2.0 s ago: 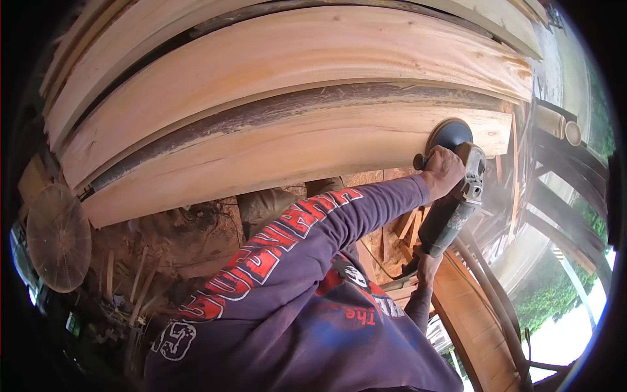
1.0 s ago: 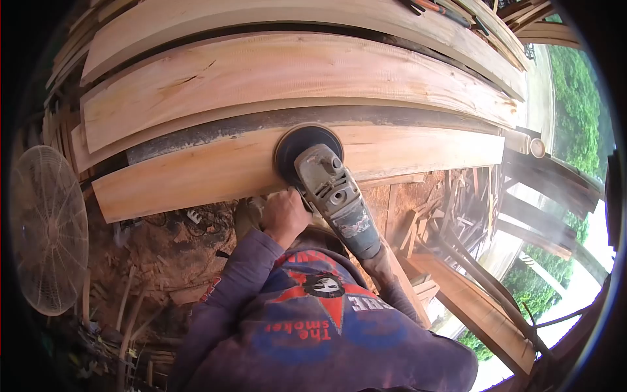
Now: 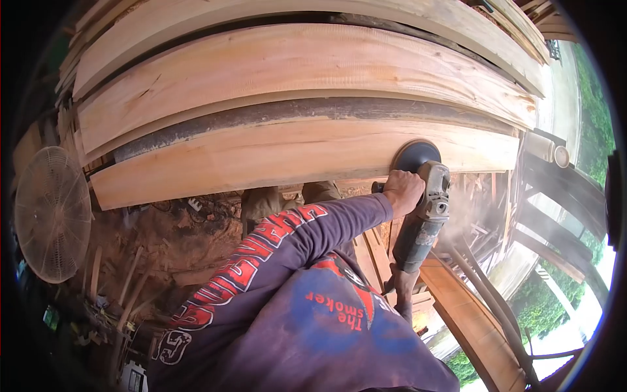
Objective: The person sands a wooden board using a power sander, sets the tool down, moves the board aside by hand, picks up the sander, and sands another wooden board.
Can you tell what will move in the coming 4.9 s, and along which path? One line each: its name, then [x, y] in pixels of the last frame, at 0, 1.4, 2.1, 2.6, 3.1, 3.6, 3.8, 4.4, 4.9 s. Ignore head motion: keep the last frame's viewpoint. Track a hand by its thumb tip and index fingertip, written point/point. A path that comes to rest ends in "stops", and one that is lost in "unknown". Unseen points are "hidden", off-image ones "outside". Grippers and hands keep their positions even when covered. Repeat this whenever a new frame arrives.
gray and teal power disc sander: [427, 204] [142, 193] [110, 209] [111, 210] [128, 207] [186, 207] [216, 202] [319, 219] [244, 192]
left hand: [407, 195]/[406, 194] [136, 222]/[136, 221] [113, 232]/[114, 231] [115, 233]/[116, 233] [129, 233]/[129, 232] [178, 234]/[174, 230] [194, 234]/[190, 227] [277, 227]/[276, 215] [203, 190]/[203, 187]
right hand: [393, 264]/[396, 266] [187, 212]/[190, 199] [138, 213]/[138, 200] [140, 215]/[139, 203] [167, 218]/[167, 203] [238, 241]/[238, 220] [278, 245]/[284, 230] [325, 270]/[333, 267] [265, 260]/[277, 259]

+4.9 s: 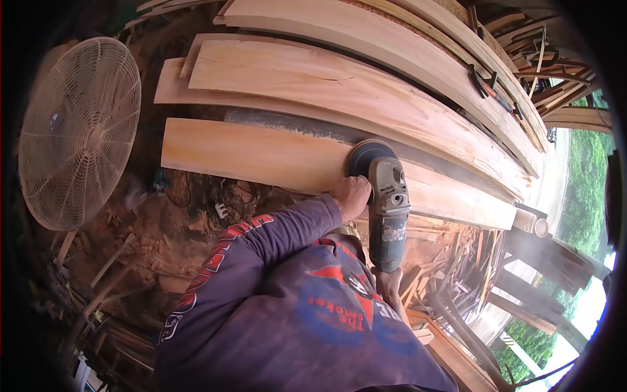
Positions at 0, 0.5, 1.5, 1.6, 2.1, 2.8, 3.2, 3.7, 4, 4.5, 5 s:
gray and teal power disc sander: [388, 204] [259, 167] [208, 152] [203, 148] [245, 167] [365, 197] [410, 212] [349, 189] [286, 167] [201, 160] [304, 187]
left hand: [360, 191]/[358, 189] [227, 189]/[220, 183] [185, 173]/[181, 171] [181, 171]/[178, 167] [220, 179]/[213, 175] [339, 207]/[327, 199] [388, 213]/[384, 203] [320, 205]/[310, 195] [250, 186]/[241, 179] [183, 171]/[177, 169] [280, 194]/[271, 191]
right hand: [373, 266]/[378, 268] [301, 217]/[311, 203] [257, 189]/[268, 174] [252, 186]/[265, 172] [295, 217]/[309, 198] [394, 249]/[401, 237] [406, 267]/[409, 264] [375, 246]/[382, 238] [333, 217]/[340, 204] [259, 189]/[269, 179] [352, 234]/[362, 218]

